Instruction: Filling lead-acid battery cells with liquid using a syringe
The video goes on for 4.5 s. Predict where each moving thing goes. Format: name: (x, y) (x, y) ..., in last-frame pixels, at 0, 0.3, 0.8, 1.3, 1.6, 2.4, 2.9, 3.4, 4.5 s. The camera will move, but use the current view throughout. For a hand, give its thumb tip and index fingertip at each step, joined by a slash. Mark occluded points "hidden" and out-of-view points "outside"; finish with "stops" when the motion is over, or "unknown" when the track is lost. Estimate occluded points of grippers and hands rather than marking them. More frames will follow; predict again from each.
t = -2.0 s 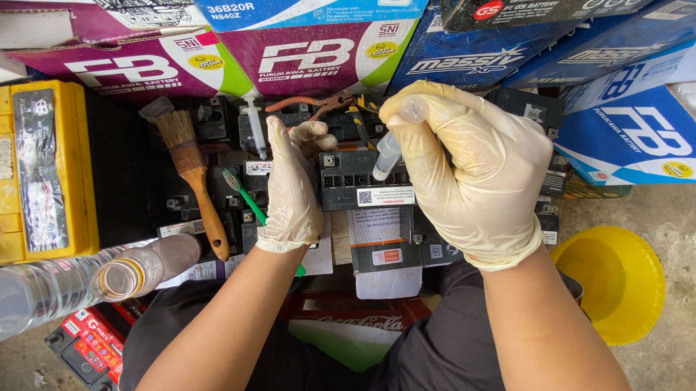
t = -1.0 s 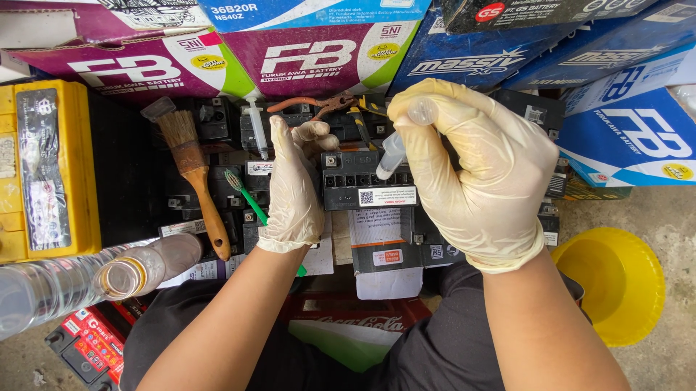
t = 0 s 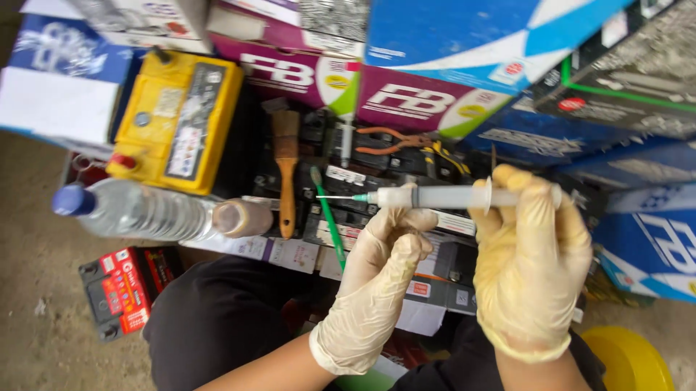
large clear syringe with green needle hub: (451, 197) (370, 221) (321, 240) (307, 243) (303, 239) (292, 237) (291, 232) (290, 228) (276, 226)
left hand: (411, 237)/(419, 209) (327, 220)/(351, 205) (285, 229)/(316, 223) (266, 230)/(302, 225) (265, 232)/(301, 223) (265, 227)/(296, 223) (265, 226)/(297, 217) (258, 224)/(290, 219) (251, 224)/(287, 214)
right hand: (542, 192)/(525, 184) (443, 223)/(415, 213) (376, 248)/(332, 220) (374, 249)/(331, 229) (373, 241)/(323, 228) (331, 236)/(304, 230) (337, 226)/(306, 226) (336, 216)/(313, 219) (316, 208)/(286, 215)

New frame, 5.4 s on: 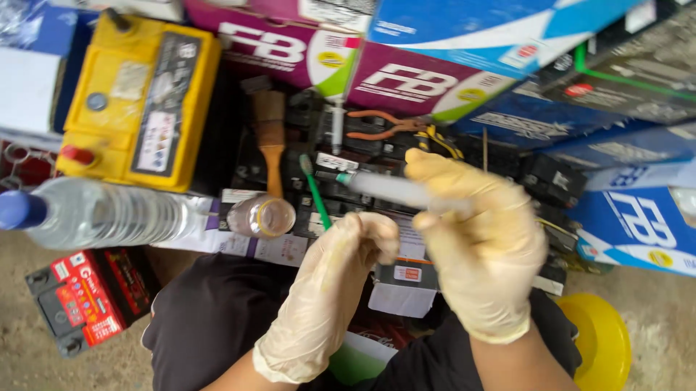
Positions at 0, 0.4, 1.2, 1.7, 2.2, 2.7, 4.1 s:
large clear syringe with green needle hub: (400, 192) (462, 288) (465, 321) (451, 309) (397, 295) (414, 275) (414, 295)
small open brown-tinted bottle: (261, 216) (261, 216) (261, 216) (261, 216) (261, 216) hidden (348, 311)
left hand: (352, 220)/(392, 239) (355, 232)/(350, 199) (273, 319)/(265, 289) (312, 313)/(299, 306) (312, 302)/(318, 292) (324, 276)/(328, 273) (323, 308)/(332, 288)
right hand: (421, 215)/(439, 187) (471, 268)/(488, 250) (455, 322)/(455, 298) (448, 311)/(443, 292) (400, 300)/(388, 287) (407, 278)/(401, 264) (411, 297)/(406, 294)

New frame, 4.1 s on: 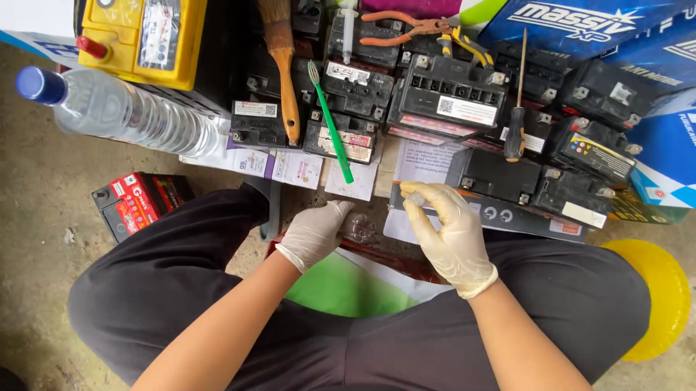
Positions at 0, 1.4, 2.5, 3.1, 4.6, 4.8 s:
large clear syringe with green needle hub: (414, 201) (387, 203) (412, 206) (359, 228) (350, 227) (351, 223)
small open brown-tinted bottle: (358, 228) (330, 225) (278, 253) (298, 245) (177, 101) (180, 84)
left hand: (338, 229)/(348, 211) (341, 236)/(342, 200) (328, 255)/(336, 241) (346, 249)/(346, 233) (245, 120)/(195, 67) (243, 106)/(194, 57)
right hand: (411, 202)/(406, 199) (385, 203)/(378, 193) (422, 192)/(418, 183) (350, 232)/(339, 226) (337, 227)/(329, 221) (338, 224)/(330, 218)

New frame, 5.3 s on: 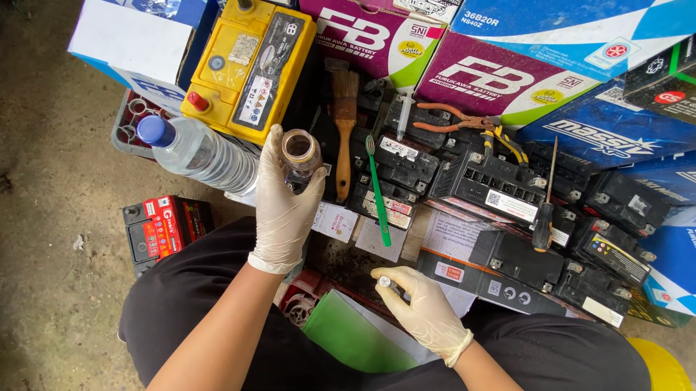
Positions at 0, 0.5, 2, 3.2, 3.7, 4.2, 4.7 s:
large clear syringe with green needle hub: (391, 286) (392, 287) (396, 284) (569, 226) (611, 150) (615, 151) (600, 149)
small open brown-tinted bottle: (299, 159) (300, 156) (319, 157) (327, 153) stops
left hand: (321, 169)/(275, 128) (321, 174)/(275, 135) (337, 170)/(319, 143) (540, 221)/(540, 181) (591, 179)/(610, 148) (584, 177)/(603, 145) (571, 179)/(589, 147)
right hand: (379, 284)/(371, 276) (380, 285)/(371, 276) (387, 286)/(378, 274) (582, 220)/(571, 199) (639, 130)/(634, 115) (650, 145)/(646, 128) (634, 143)/(628, 126)

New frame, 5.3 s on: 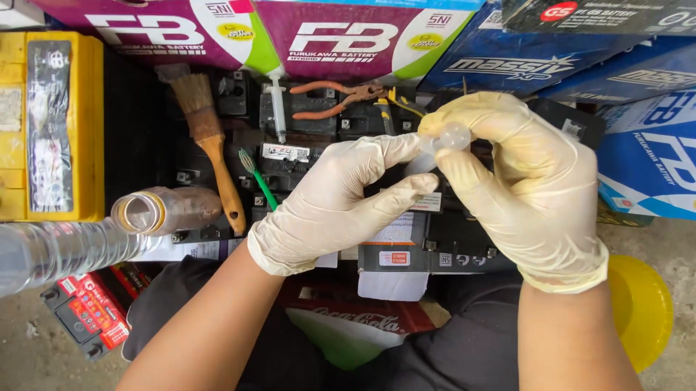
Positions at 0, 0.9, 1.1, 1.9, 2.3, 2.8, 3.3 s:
left hand: (430, 183)/(443, 164) (428, 188)/(442, 163) (426, 188)/(441, 160) (419, 184)/(436, 153) (423, 183)/(440, 151) (427, 175)/(443, 140) (433, 177)/(447, 154)
right hand: (445, 141)/(442, 135) (445, 152)/(440, 148) (442, 152)/(437, 148) (442, 148)/(436, 142) (439, 147)/(417, 129) (448, 124)/(427, 113) (455, 122)/(439, 113)

